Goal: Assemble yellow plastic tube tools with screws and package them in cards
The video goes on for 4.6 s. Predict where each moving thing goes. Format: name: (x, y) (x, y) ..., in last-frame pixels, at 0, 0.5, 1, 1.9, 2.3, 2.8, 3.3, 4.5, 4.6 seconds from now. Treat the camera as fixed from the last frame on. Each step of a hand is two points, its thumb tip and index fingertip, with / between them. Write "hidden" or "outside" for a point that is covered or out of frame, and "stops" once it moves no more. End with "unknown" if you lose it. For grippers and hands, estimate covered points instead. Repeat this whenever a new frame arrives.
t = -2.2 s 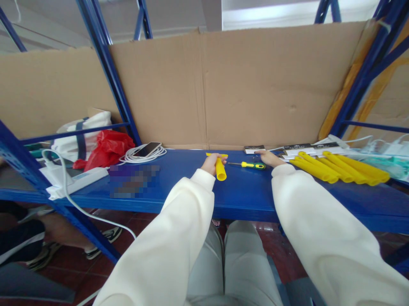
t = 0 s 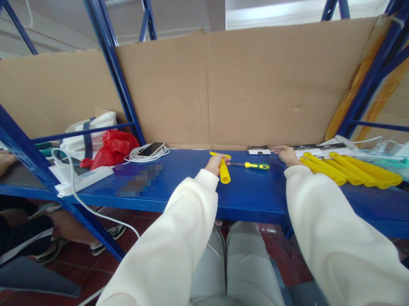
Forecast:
green and yellow screwdriver: (254, 166) (254, 166) (254, 166) (252, 161) (251, 158) (247, 148) stops
right hand: (276, 154)/(270, 149) (268, 161)/(262, 159) (265, 159)/(259, 159) unknown

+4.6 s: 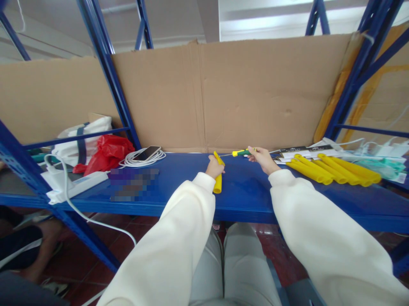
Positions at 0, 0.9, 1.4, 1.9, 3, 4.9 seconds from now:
right hand: (244, 144)/(247, 152) (243, 145)/(247, 152) (243, 147)/(248, 148) (246, 143)/(248, 146) (250, 149)/(254, 153) (246, 162)/(244, 157)

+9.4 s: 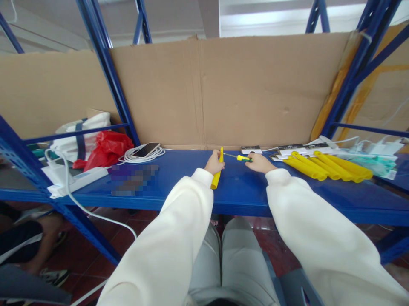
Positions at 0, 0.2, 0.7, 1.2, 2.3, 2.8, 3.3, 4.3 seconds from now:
yellow T-shaped scraper handle: (219, 170) (218, 170) (218, 170) (218, 171) (221, 172) (219, 171) (220, 168) (259, 161)
green and yellow screwdriver: (244, 158) (244, 159) (244, 160) (245, 158) (239, 168) stops
left hand: (223, 164)/(222, 155) (224, 165)/(222, 155) (224, 165)/(223, 155) (223, 165)/(223, 155) (229, 166)/(229, 157) (225, 165)/(225, 156) (225, 159)/(222, 150) (261, 154)/(258, 149)
right hand: (246, 163)/(245, 161) (245, 165)/(246, 159) (247, 165)/(246, 161) (249, 165)/(247, 161) (231, 155)/(229, 157) (236, 153)/(235, 155) (256, 153)/(253, 153) (267, 151)/(264, 151)

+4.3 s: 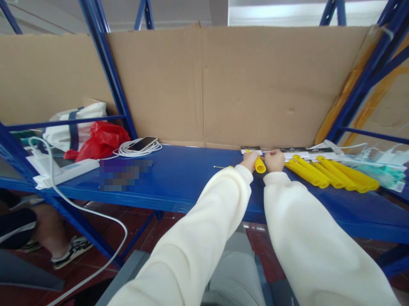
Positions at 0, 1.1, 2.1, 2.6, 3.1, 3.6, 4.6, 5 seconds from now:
yellow T-shaped scraper handle: (258, 162) (217, 162) (217, 164) stops
left hand: (261, 155)/(258, 150) (217, 153)/(216, 148) (218, 153)/(214, 148) (218, 154)/(215, 148) (218, 154)/(215, 148) (219, 154)/(216, 148) stops
right hand: (267, 153)/(265, 153) (262, 154)/(260, 155) (262, 155)/(259, 154) (261, 163)/(252, 164) (258, 163)/(250, 160) (258, 162)/(251, 157) (263, 161)/(256, 158) (262, 162)/(257, 157)

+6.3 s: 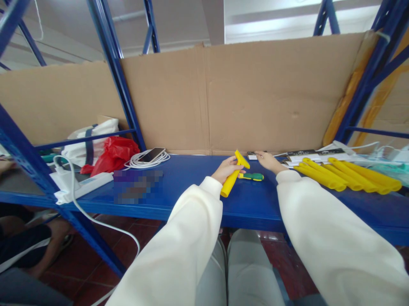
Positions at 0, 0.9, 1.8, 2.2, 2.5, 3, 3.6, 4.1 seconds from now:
small yellow clamp plate: hidden hidden hidden hidden (246, 159) (253, 162) (252, 167) (251, 165)
right hand: (256, 154)/(252, 153) (247, 149)/(251, 155) (270, 166)/(267, 164) (271, 167)/(266, 164) (253, 155)/(250, 155) (250, 161)/(249, 159) (249, 163)/(250, 168) (247, 163)/(246, 167)

